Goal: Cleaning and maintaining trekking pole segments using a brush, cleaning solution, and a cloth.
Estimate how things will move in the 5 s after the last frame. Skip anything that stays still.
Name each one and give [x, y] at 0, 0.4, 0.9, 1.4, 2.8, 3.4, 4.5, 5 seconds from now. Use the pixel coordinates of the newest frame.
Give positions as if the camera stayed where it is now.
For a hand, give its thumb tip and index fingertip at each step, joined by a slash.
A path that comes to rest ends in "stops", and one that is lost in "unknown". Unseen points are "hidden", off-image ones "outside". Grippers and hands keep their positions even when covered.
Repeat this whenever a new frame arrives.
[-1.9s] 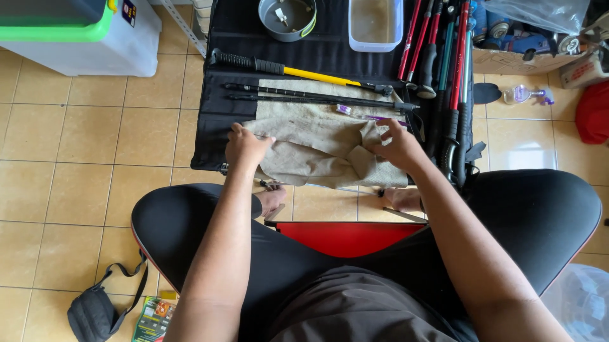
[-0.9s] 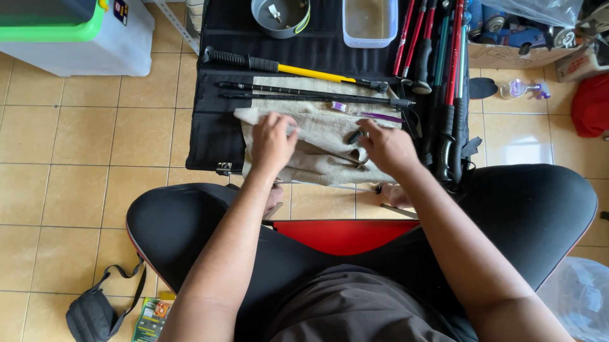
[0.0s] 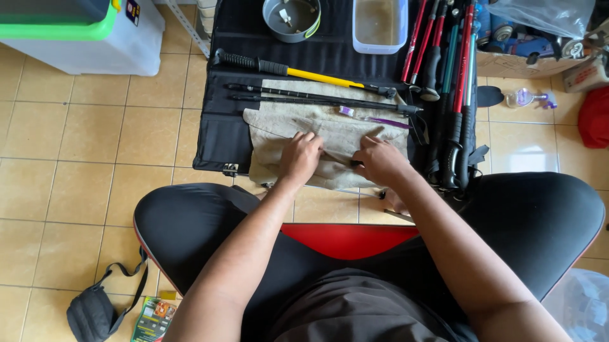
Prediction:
small black pole cap: [356, 162] [379, 128] [366, 134] hidden [341, 136] [343, 134] [345, 140] [369, 119]
left hand: [319, 150]/[319, 151] [323, 152]/[339, 141] [345, 151]/[331, 165] [335, 133]/[338, 116] [341, 143]/[340, 130] [336, 138]/[335, 129] [338, 135]/[340, 132] [321, 123]/[319, 147]
right hand: [357, 167]/[355, 162] [390, 128]/[374, 121] [377, 135]/[364, 125] [326, 164]/[322, 161] [345, 146]/[347, 135] [347, 144]/[348, 134] [346, 148]/[345, 136] [371, 128]/[372, 116]

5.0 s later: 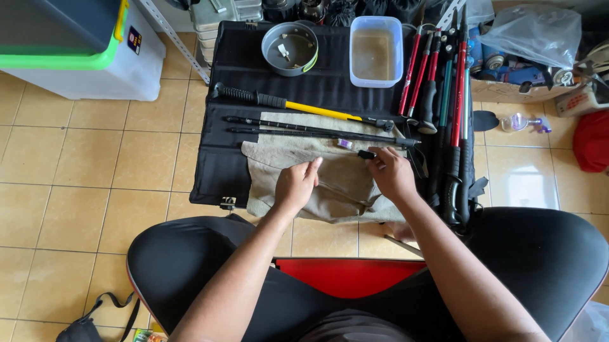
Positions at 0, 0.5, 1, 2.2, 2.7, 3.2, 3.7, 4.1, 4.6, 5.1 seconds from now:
small black pole cap: [366, 155] [369, 150] [372, 150] [384, 108] [312, 63] hidden hidden hidden hidden hidden
left hand: [318, 160]/[316, 184] [318, 175]/[321, 170] [316, 167]/[318, 179] [321, 183]/[323, 182] [307, 168]/[310, 167] [302, 163]/[305, 160] [314, 157]/[311, 172] [315, 172]/[312, 169] [306, 155]/[309, 165] [305, 160]/[306, 157]
right hand: [368, 162]/[370, 150] [404, 143]/[404, 130] [373, 158]/[375, 147] [385, 115]/[385, 104] [313, 69]/[318, 61] [320, 53]/[317, 51] [405, 151]/[408, 152] [397, 153]/[396, 138] [396, 141]/[391, 133] [393, 144]/[392, 139]

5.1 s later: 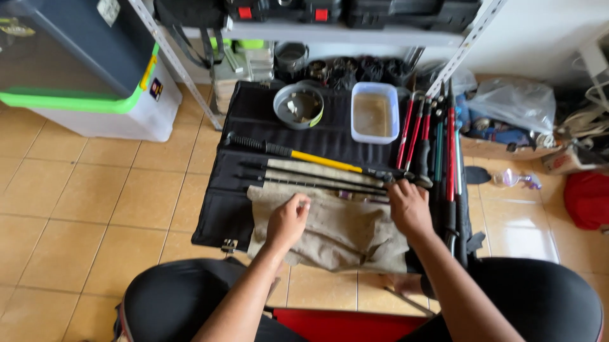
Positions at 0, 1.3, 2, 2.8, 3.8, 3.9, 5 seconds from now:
thin black pole segment with tip: [314, 184] [295, 215] [286, 212] [273, 218] [277, 220] stops
purple toothbrush: [368, 199] [368, 199] [373, 201] [391, 121] [399, 136] [394, 134] [389, 143]
left hand: [308, 207]/[309, 204] [326, 219]/[326, 197] [298, 214]/[300, 213] [297, 217]/[298, 213] [309, 222]/[309, 212] stops
right hand: [391, 195]/[390, 190] [369, 209]/[366, 209] [383, 210]/[381, 201] [392, 124]/[392, 122] [399, 138]/[396, 137] [394, 137]/[391, 135] [384, 149]/[383, 148]

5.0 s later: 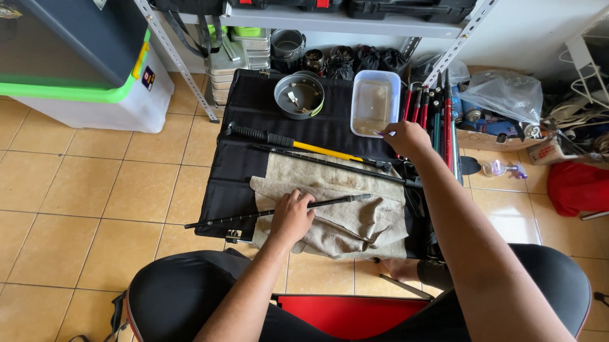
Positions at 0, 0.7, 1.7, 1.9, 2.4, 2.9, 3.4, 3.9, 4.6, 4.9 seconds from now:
purple toothbrush: [390, 133] [395, 116] [392, 121] [400, 151] [382, 237] [381, 245] [374, 218] [366, 219] stops
left hand: [313, 213]/[312, 203] [313, 213]/[312, 203] [305, 206]/[310, 199] [304, 204]/[307, 199] [311, 209]/[310, 202] [309, 206]/[313, 202] [311, 209]/[314, 206] [318, 209]/[315, 206] stops
right hand: [385, 139]/[384, 138] [396, 124]/[397, 119] [406, 132]/[398, 134] [413, 164]/[404, 163] [395, 245]/[393, 239] [391, 256]/[392, 252] [379, 231]/[375, 217] [369, 232]/[363, 209] [367, 239]/[362, 212] [368, 234]/[361, 208]

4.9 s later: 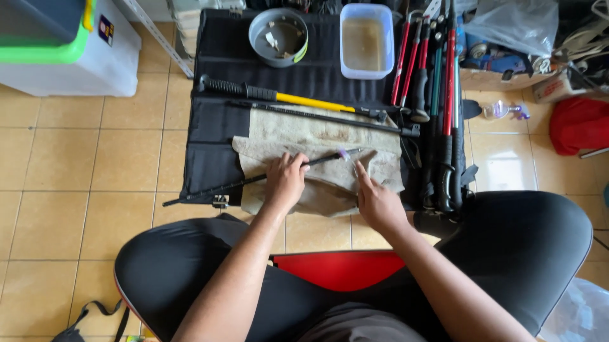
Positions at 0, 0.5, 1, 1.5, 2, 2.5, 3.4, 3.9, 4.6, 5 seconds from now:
purple toothbrush: [357, 174] [357, 176] [357, 176] [361, 178] [347, 182] [360, 180] [356, 177] stops
left hand: [306, 169]/[305, 164] [306, 169]/[305, 164] [307, 167]/[304, 164] [314, 168]/[312, 162] [319, 167]/[317, 166] [319, 167]/[317, 167] [321, 168]/[318, 168] [321, 169]/[319, 168] [323, 170]/[323, 168] [327, 171]/[327, 170]
right hand: [361, 189]/[354, 162] [363, 193]/[356, 165] [362, 193]/[356, 166] [365, 195]/[360, 171] [354, 200]/[348, 174] [363, 201]/[361, 177] [356, 194]/[355, 168] stops

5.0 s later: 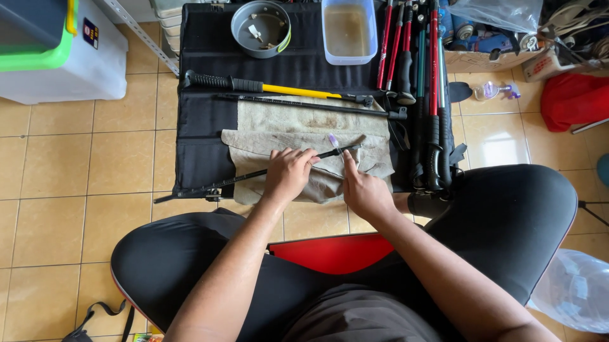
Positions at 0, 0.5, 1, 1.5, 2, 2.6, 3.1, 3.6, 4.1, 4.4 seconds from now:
thin black pole segment with tip: [259, 172] [260, 174] [257, 175] [256, 174] [253, 176] [254, 169] [252, 176] [250, 178] stops
purple toothbrush: [345, 161] [343, 162] [346, 162] [352, 157] [358, 153] [342, 166] [352, 157] [354, 157] [346, 163] [358, 153]
right hand: [349, 178]/[344, 153] [345, 179]/[341, 155] [350, 178]/[345, 153] [355, 175]/[351, 151] [358, 173]/[357, 150] [352, 185]/[346, 159] [354, 179]/[352, 150] [354, 178]/[354, 152] [350, 186]/[341, 157] [359, 173]/[360, 149]

